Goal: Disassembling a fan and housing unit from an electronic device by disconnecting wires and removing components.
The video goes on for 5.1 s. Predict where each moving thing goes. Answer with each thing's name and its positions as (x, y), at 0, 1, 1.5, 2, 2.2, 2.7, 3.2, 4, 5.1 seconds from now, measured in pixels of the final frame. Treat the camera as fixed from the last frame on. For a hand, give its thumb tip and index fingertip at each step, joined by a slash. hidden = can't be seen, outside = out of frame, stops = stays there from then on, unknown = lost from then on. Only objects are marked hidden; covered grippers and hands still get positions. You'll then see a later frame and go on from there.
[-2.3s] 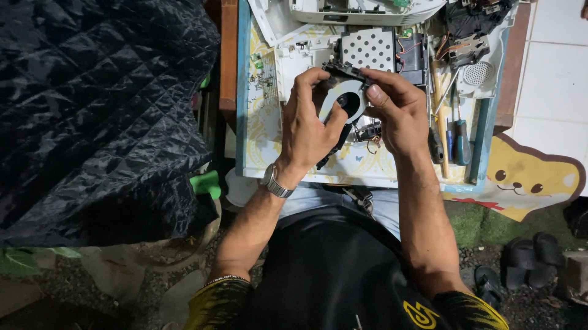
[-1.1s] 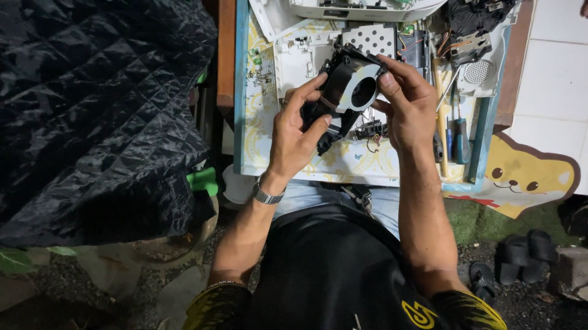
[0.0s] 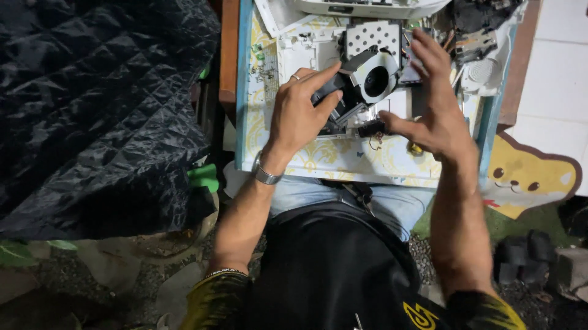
black blower fan and housing assembly: (358, 84) (357, 101) (343, 90) (325, 74) (322, 83) (321, 84) (319, 81) (330, 82) (326, 84)
left hand: (339, 94)/(335, 62) (334, 105)/(341, 77) (323, 98)/(325, 64) (297, 97)/(285, 68) (300, 100)/(291, 70) (302, 98)/(308, 77) (328, 113)/(309, 74) (336, 106)/(321, 78) (325, 96)/(326, 97)
right hand: (381, 118)/(411, 44) (367, 134)/(375, 67) (370, 127)/(396, 49) (343, 116)/(361, 61) (339, 113)/(353, 74) (336, 106)/(341, 100) (340, 98)/(344, 96) (357, 79)/(360, 78) (352, 62)/(359, 72)

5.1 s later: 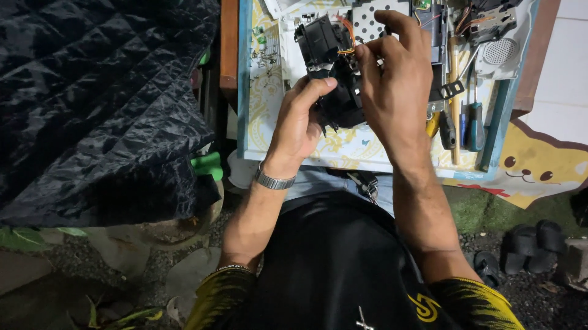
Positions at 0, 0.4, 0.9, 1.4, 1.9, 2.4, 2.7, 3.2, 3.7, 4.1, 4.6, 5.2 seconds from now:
black blower fan and housing assembly: (333, 68) (333, 67) (338, 67) (339, 66) (340, 57) (345, 61) (358, 65) (351, 71) (351, 81) (352, 81) (368, 72) (353, 82)
left hand: (331, 81)/(332, 81) (331, 83)/(331, 82) (345, 94)/(323, 59) (347, 95)/(319, 56) (349, 99)/(310, 54) (355, 109)/(302, 63) (363, 107)/(319, 74) (355, 114)/(323, 95) (353, 118)/(314, 92) (355, 128)/(318, 94) (311, 130)/(287, 53) (344, 158)/(285, 30)
right hand: (361, 43)/(368, 55) (358, 45)/(368, 59) (371, 53)/(372, 57) (373, 54)/(374, 60) (388, 58)/(382, 61) (394, 78)/(395, 53) (364, 116)/(408, 39) (362, 113)/(396, 57) (358, 147)/(374, 81) (363, 148)/(374, 85) (378, 116)/(372, 103) (380, 138)/(393, 94)

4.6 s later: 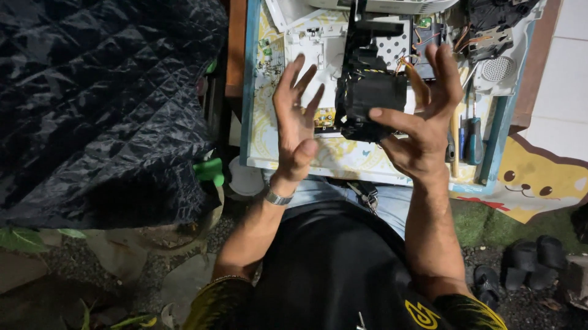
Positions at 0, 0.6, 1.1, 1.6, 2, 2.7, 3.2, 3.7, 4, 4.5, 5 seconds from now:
black blower fan and housing assembly: (369, 87) (354, 96) (338, 81) (333, 78) (327, 73) (329, 74) (332, 72) (327, 75) (316, 71) (320, 60) (317, 59)
left hand: (313, 141)/(292, 66) (344, 168)/(291, 45) (352, 139)/(267, 59) (350, 133)/(260, 77) (348, 129)/(262, 83) (351, 125)/(266, 66) (348, 125)/(266, 64) (352, 133)/(266, 80) (350, 129)/(341, 131) (340, 116)/(328, 72) (326, 107)/(330, 96)
right hand: (378, 129)/(372, 116) (380, 150)/(392, 108) (363, 127)/(402, 91) (359, 119)/(397, 80) (360, 112)/(393, 73) (366, 119)/(385, 78) (354, 112)/(384, 69) (364, 112)/(395, 78) (359, 121)/(418, 88) (359, 103)/(389, 88) (358, 111)/(386, 99)

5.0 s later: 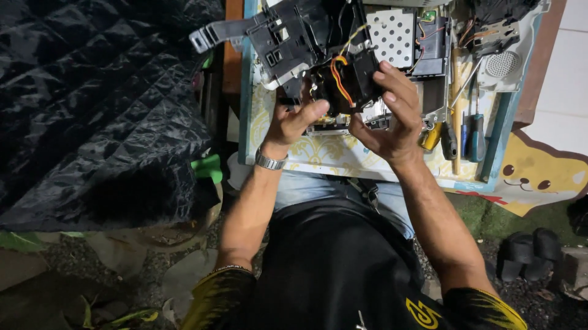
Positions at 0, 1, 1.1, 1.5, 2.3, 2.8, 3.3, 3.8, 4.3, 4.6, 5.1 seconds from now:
black blower fan and housing assembly: (314, 53) (296, 72) (277, 68) (211, 79) (320, 72) (337, 78) (335, 82) (335, 82) (350, 89) (352, 90) (345, 89)
small blue screwdriver: (465, 129) (465, 129) (465, 129) (465, 129) (450, 109) (401, 103) (398, 103) (401, 106) (418, 116) (422, 117) (436, 116)
left hand: (325, 103)/(328, 92) (294, 103)/(297, 89) (272, 98)/(277, 83) (214, 103)/(226, 94) (310, 85)/(313, 95) (322, 92)/(323, 98) (316, 96)/(322, 89) (323, 94)/(332, 105) (340, 120)/(333, 94) (342, 121)/(336, 98) (330, 96)/(337, 96)
right hand: (357, 107)/(387, 97) (325, 135)/(350, 102) (314, 130)/(338, 94) (396, 75)/(394, 74) (474, 96)/(476, 94) (384, 122)/(391, 114) (376, 119)/(382, 112) (391, 121)/(394, 119) (396, 132)/(391, 123) (398, 133)/(393, 124) (405, 133)/(408, 122)

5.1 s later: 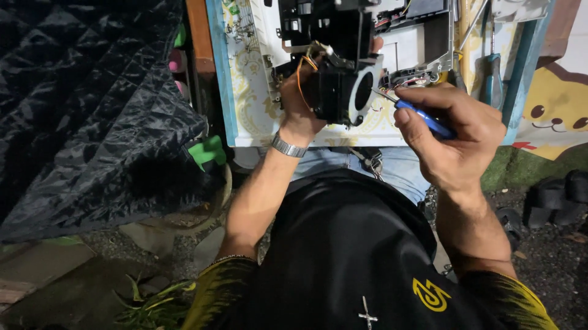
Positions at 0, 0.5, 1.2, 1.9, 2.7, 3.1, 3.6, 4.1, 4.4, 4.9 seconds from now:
black blower fan and housing assembly: (333, 55) (330, 55) (352, 72) (362, 81) (326, 56) (328, 57) (334, 57) (337, 59) (329, 54) (315, 43)
small blue screwdriver: (415, 114) (408, 116) (408, 134) (407, 139) (410, 120) (408, 114) (412, 113) (411, 98) (416, 95) (397, 98)
left hand: (317, 67)/(325, 65) (309, 65)/(320, 69) (313, 93)/(309, 106) (338, 94)/(357, 86) (306, 73)/(307, 88) (314, 69)/(313, 66) (315, 72)/(313, 54) (326, 64)/(313, 94) (321, 56)/(313, 88) (298, 49)/(299, 38)
right hand: (400, 110)/(404, 94) (394, 115)/(397, 100) (390, 134)/(401, 123) (387, 143)/(412, 135) (401, 119)/(410, 109) (396, 111)/(406, 102) (397, 110)/(407, 101) (399, 94)/(408, 86) (405, 90)/(416, 83) (389, 100)/(393, 84)

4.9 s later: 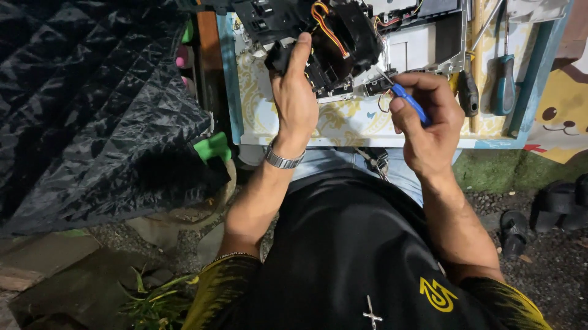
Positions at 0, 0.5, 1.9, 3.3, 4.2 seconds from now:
black blower fan and housing assembly: (322, 39) (311, 34) (318, 31) (335, 25) (333, 22)
small blue screwdriver: (404, 96) (385, 96) (373, 88) (375, 79) (391, 75)
left hand: (304, 45)/(306, 34) (293, 37)/(303, 22) (305, 39)/(323, 28) (333, 53)/(321, 76) (367, 66)/(346, 32)
right hand: (396, 98)/(401, 82) (379, 100)/(383, 83) (366, 93)/(371, 75) (382, 87)/(373, 72) (401, 78)/(387, 66)

